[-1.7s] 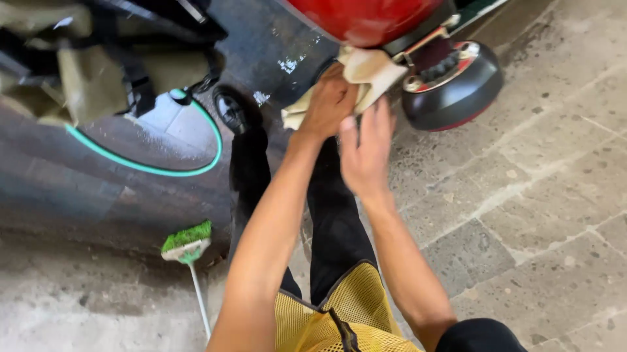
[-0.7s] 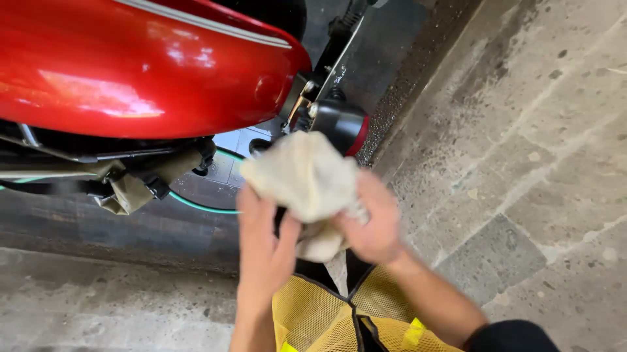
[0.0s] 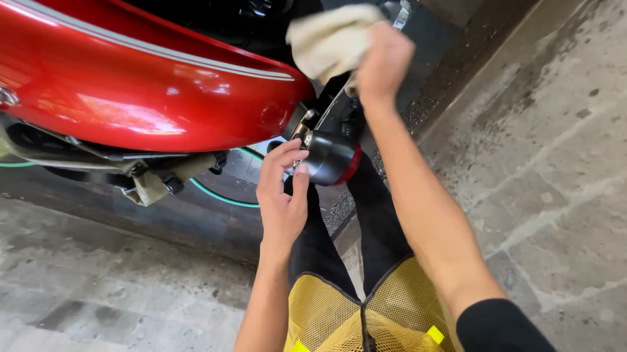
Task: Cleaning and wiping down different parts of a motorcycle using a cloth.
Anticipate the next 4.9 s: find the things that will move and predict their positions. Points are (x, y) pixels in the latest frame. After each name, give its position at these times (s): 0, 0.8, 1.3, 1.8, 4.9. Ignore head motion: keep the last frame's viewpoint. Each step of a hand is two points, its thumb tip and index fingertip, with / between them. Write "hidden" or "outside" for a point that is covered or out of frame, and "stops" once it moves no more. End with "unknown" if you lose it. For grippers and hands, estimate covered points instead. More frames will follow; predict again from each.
cream wiping cloth: (331, 41) outside outside outside hidden
left hand: (303, 166)/(304, 154) (284, 187)/(285, 182) (168, 167)/(164, 160) (13, 135)/outside (165, 101)/(172, 82)
right hand: (365, 39)/(363, 55) outside unknown

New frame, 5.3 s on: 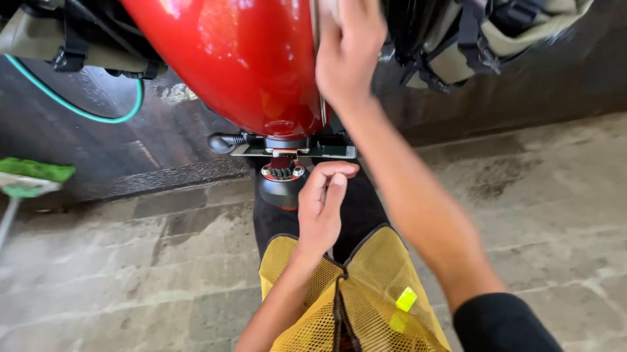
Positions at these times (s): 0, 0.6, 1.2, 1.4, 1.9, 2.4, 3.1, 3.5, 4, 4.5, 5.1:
cream wiping cloth: hidden (366, 66) (371, 114) (376, 120) (368, 134) (391, 113) (374, 109) (283, 175) (330, 155) (265, 172) (202, 80)
left hand: (342, 176)/(352, 170) (314, 195)/(320, 192) (314, 214)/(320, 211) (285, 227)/(291, 224) (235, 253)/(240, 247) (262, 228)/(265, 223) (328, 196)/(330, 185) (258, 229)/(264, 220) (256, 210)/(262, 202) (241, 167)/(245, 155) (194, 201)/(206, 188)

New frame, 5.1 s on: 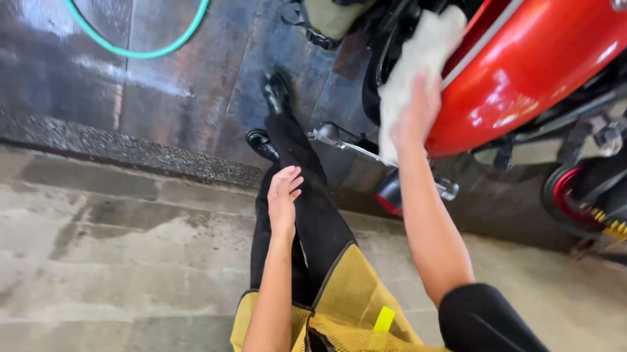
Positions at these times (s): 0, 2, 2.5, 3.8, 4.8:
cream wiping cloth: (415, 76) outside (392, 52) outside hidden
left hand: (286, 175)/(295, 168) outside outside outside unknown
right hand: (420, 76)/(429, 64) outside (410, 55)/(413, 55) outside unknown

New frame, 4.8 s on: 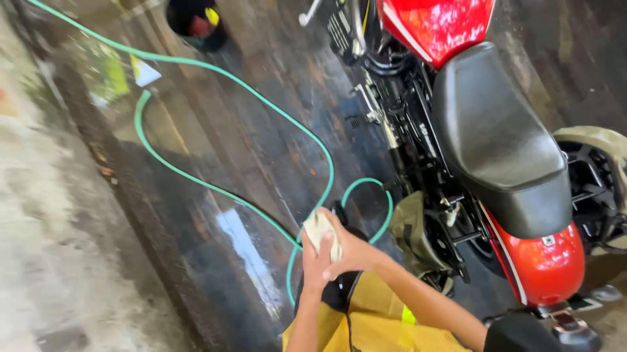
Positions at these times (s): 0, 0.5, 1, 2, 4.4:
cream wiping cloth: (321, 233) (308, 202) (197, 169) outside outside
left hand: (326, 236)/(311, 222) (312, 223)/(297, 202) (205, 236)/(200, 207) outside outside
right hand: (325, 280)/(322, 211) (305, 270)/(284, 235) (235, 218)/(240, 202) outside outside

